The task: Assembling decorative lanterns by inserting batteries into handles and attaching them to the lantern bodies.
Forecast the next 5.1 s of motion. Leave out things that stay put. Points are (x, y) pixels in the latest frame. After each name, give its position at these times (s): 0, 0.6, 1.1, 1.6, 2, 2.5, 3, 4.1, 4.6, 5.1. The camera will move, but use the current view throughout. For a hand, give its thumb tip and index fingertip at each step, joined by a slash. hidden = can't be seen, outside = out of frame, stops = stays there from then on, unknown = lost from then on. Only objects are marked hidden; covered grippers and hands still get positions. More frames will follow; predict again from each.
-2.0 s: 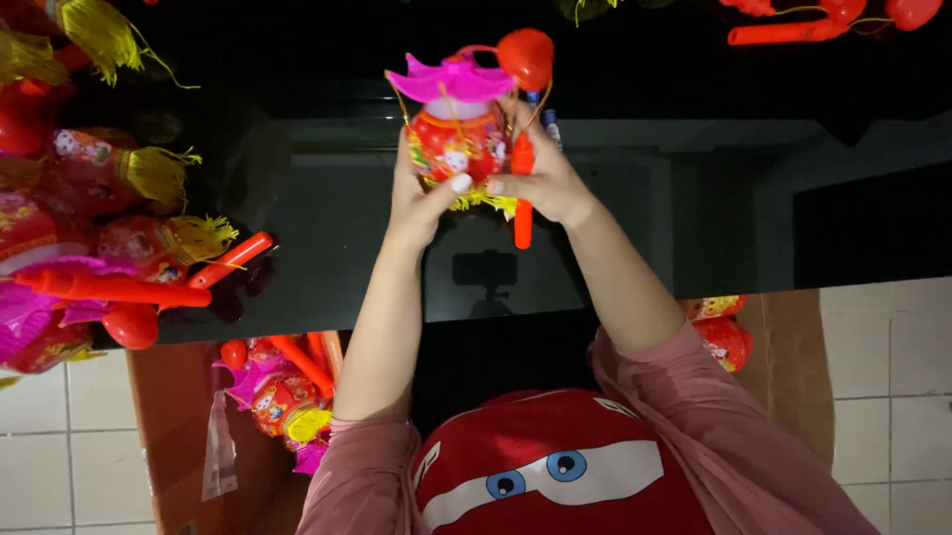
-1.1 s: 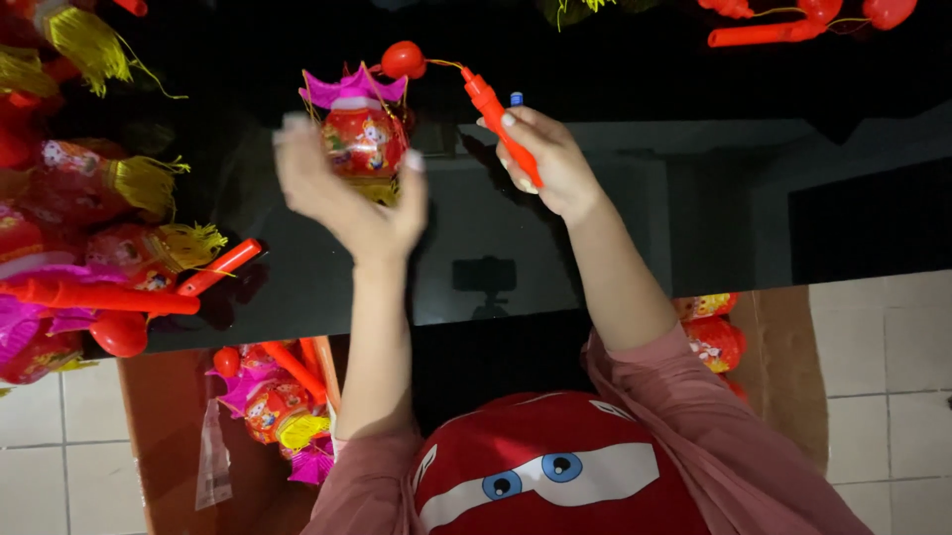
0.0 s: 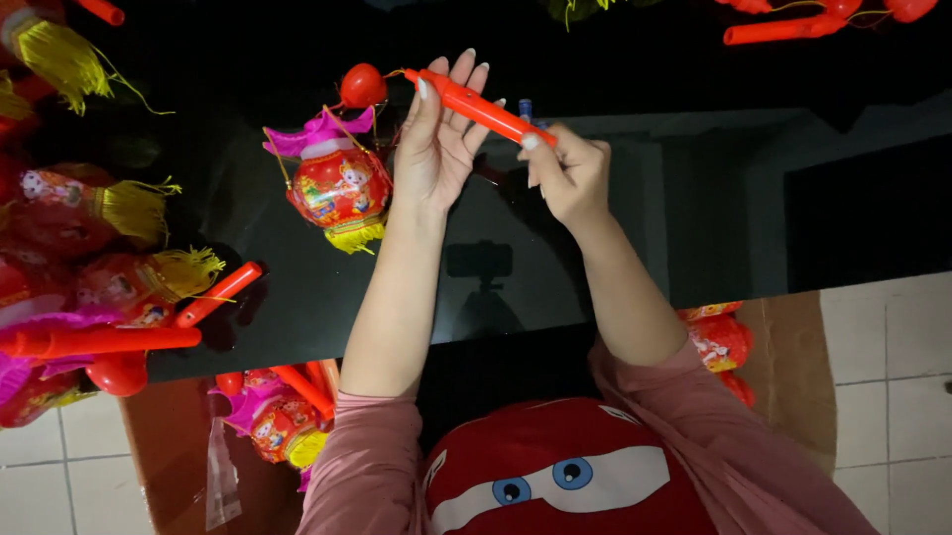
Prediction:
red plastic handle tube: (488, 114) (486, 117) (488, 116) (489, 117) (493, 118) (590, 136) (531, 110) (524, 137) (558, 133) (567, 121)
blue and white battery: (525, 111) (525, 111) (525, 111) (525, 111) (525, 111) (525, 111) (525, 116) (495, 109) (520, 103) (524, 92)
left hand: (423, 88)/(445, 63) (423, 92)/(446, 66) (424, 92)/(445, 67) (425, 90)/(447, 66) (413, 83)/(439, 67) (436, 85)/(470, 80) (474, 88)/(479, 92) (449, 85)/(464, 81) (458, 88)/(473, 84) (456, 88)/(473, 84)
right hand: (529, 141)/(524, 165) (527, 145)/(533, 158) (525, 138)/(526, 148) (529, 142)/(527, 121) (528, 150)/(536, 127) (658, 76)/(621, 89) (508, 142)/(539, 110) (503, 128)/(506, 118) (522, 111)/(528, 93) (531, 104)/(540, 81)

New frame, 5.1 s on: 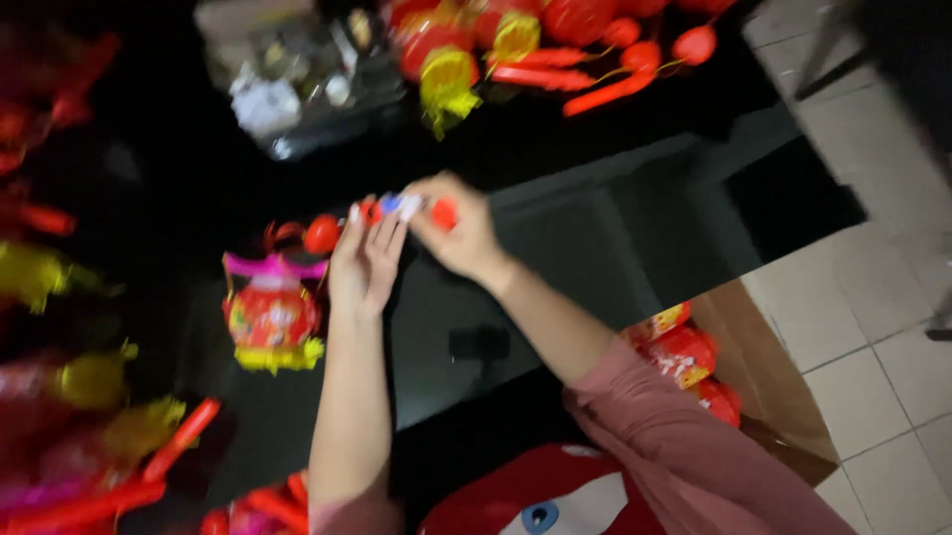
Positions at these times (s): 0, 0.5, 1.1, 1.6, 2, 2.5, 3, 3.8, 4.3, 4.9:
red plastic handle tube: (443, 214) (471, 196) (453, 211) (423, 228) (446, 226) (407, 276) (398, 297) (407, 249) (407, 239) (395, 225)
blue and white battery: (399, 204) (436, 179) (412, 198) (375, 216) (403, 199) (359, 250) (353, 272) (370, 251) (409, 184) (417, 204)
blue and white battery: (435, 230) (435, 230) (382, 210) (380, 205) (385, 220) hidden hidden hidden (368, 246) (371, 252)
left hand: (353, 212)/(369, 204) (455, 231)/(399, 231) (383, 213)/(374, 221) (396, 227)/(387, 227) (380, 218)/(368, 206) (395, 222)/(399, 217) (373, 220)/(385, 216) (365, 210)/(392, 212) (391, 219)/(391, 193) (412, 235)/(392, 201)
right hand: (410, 210)/(410, 192) (447, 162)/(446, 157) (425, 192)/(421, 179) (391, 223)/(392, 205) (415, 208)/(420, 199) (376, 272)/(372, 264) (384, 295)/(363, 286) (387, 261)/(387, 258) (417, 187)/(418, 171) (424, 202)/(419, 187)

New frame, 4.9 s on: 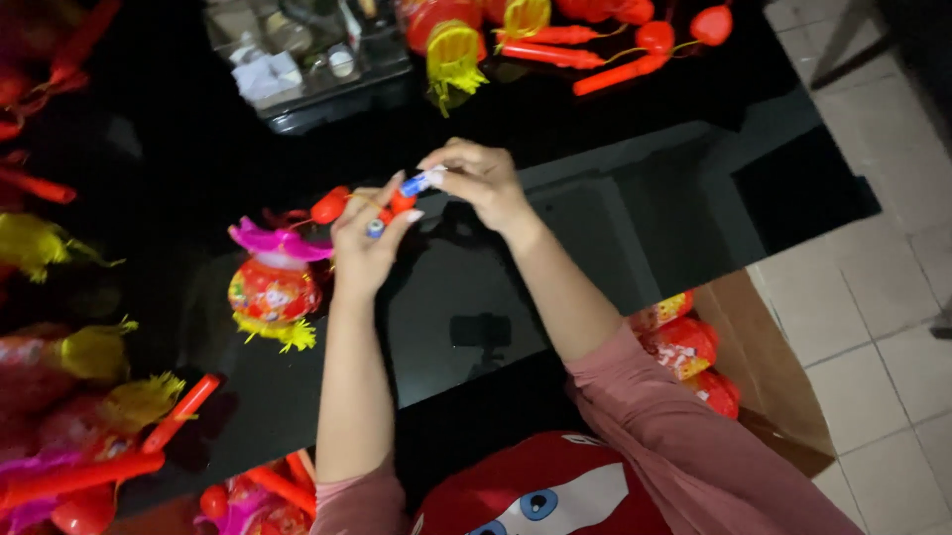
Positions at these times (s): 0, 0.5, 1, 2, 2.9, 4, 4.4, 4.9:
red plastic handle tube: (400, 202) (398, 208) (399, 201) (392, 225) (397, 221) (399, 204) (393, 202) (390, 201)
blue and white battery: (375, 229) (367, 223) (349, 224) (341, 216) (356, 213) hidden hidden hidden
left hand: (417, 214)/(397, 178) (411, 201)/(394, 181) (346, 192)/(358, 173) (297, 195)/(318, 191) (322, 191)/(349, 187) (363, 187)/(356, 172) stops
right hand: (430, 180)/(425, 164) (396, 228)/(389, 158) (396, 203)/(380, 192) (389, 233)/(390, 236) (390, 231)/(391, 232) (392, 210)/(396, 203) (384, 228)/(397, 193) (391, 222)/(400, 192)

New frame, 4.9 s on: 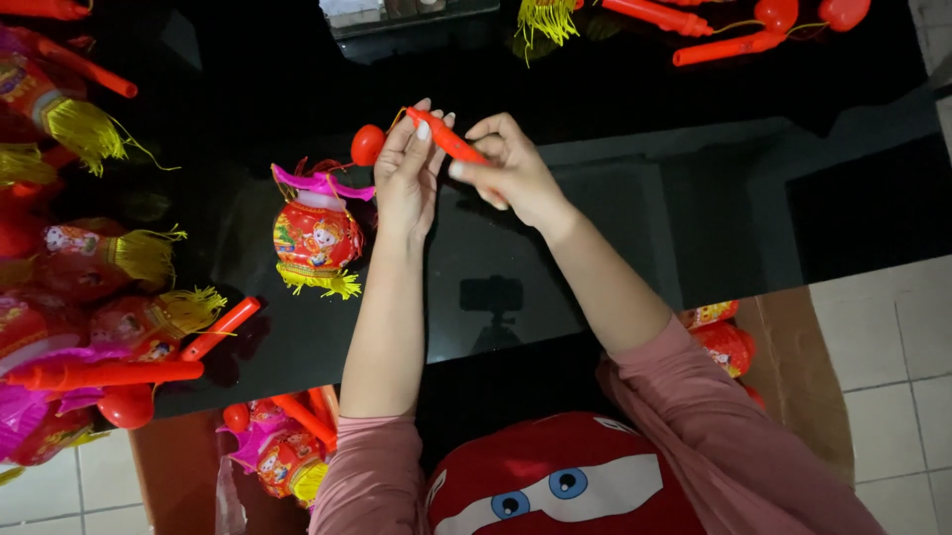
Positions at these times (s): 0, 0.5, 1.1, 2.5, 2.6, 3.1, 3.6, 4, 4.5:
red lantern with pink roof and yellow tassel: (317, 235) (317, 235) (317, 235) (336, 204) (355, 182) (381, 151) (381, 135) (412, 150) (438, 148)
red plastic handle tube: (458, 147) (462, 145) (468, 146) (479, 145) (481, 142) (486, 146) (486, 139) (495, 139) (496, 175)
left hand: (426, 127)/(426, 104) (428, 127)/(424, 104) (424, 131)/(424, 103) (497, 158)/(458, 112) (495, 179)/(462, 136) (424, 178)/(337, 100) (410, 163)/(357, 107) (406, 206)/(394, 148) (452, 202)/(414, 123)
right hand: (456, 169)/(470, 139) (454, 170)/(469, 129) (460, 158)/(463, 138) (483, 116)/(469, 154) (492, 119)/(466, 146) (487, 124)/(471, 152) (487, 129)/(463, 140) (505, 141)/(474, 140) (469, 183)/(478, 174)

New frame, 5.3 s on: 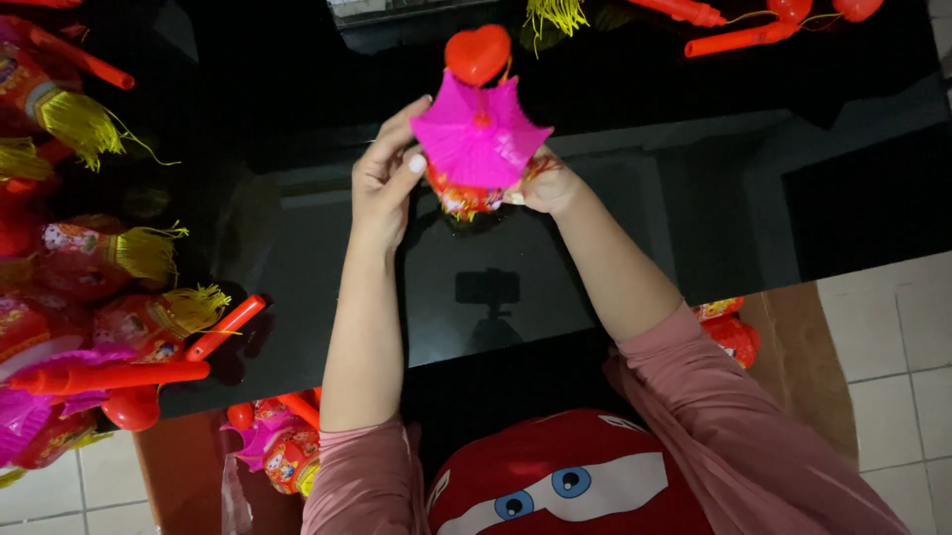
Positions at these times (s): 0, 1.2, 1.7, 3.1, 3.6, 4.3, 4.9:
red lantern with pink roof and yellow tassel: (476, 153) (457, 141) (423, 132) (451, 148) (455, 150) (512, 97) (503, 107)
red plastic handle tube: hidden (514, 153) (510, 122) (507, 125) (507, 130) (566, 97) hidden
left hand: (424, 157)/(425, 117) (371, 149)/(400, 107) (452, 171)/(404, 111) (450, 195)/(419, 135) (451, 188)/(418, 116) (478, 201)/(499, 200) (471, 184)/(472, 181)
right hand: (523, 158)/(507, 113) (481, 165)/(494, 93) (527, 104)/(482, 111) (475, 187)/(473, 99) (474, 192)/(469, 102) (511, 145)/(527, 70) (504, 156)/(514, 92)

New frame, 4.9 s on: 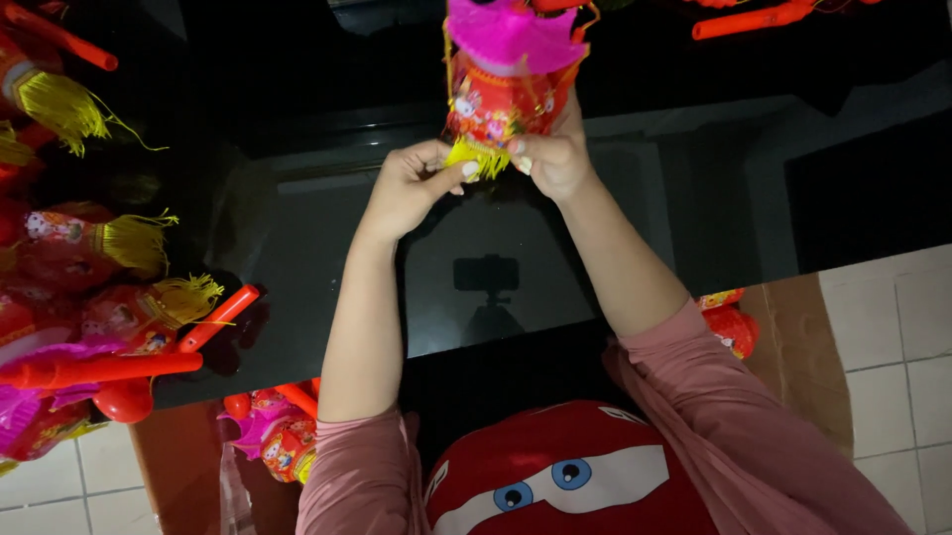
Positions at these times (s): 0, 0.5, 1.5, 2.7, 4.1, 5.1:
red lantern with pink roof and yellow tassel: (506, 89) (494, 99) (517, 85) (419, 119) (420, 142) (378, 135)
red plastic handle tube: hidden hidden hidden (510, 104) (503, 127) (524, 124)
left hand: (472, 170)/(473, 167) (492, 184)/(482, 139) (490, 194)/(494, 196) (440, 151)/(398, 92) (428, 142)/(396, 132) (490, 115)/(493, 92)
right hand: (506, 141)/(518, 74) (493, 155)/(507, 80) (516, 135)/(521, 82) (515, 89)/(491, 94) (495, 104)/(479, 113) (542, 119)/(540, 143)

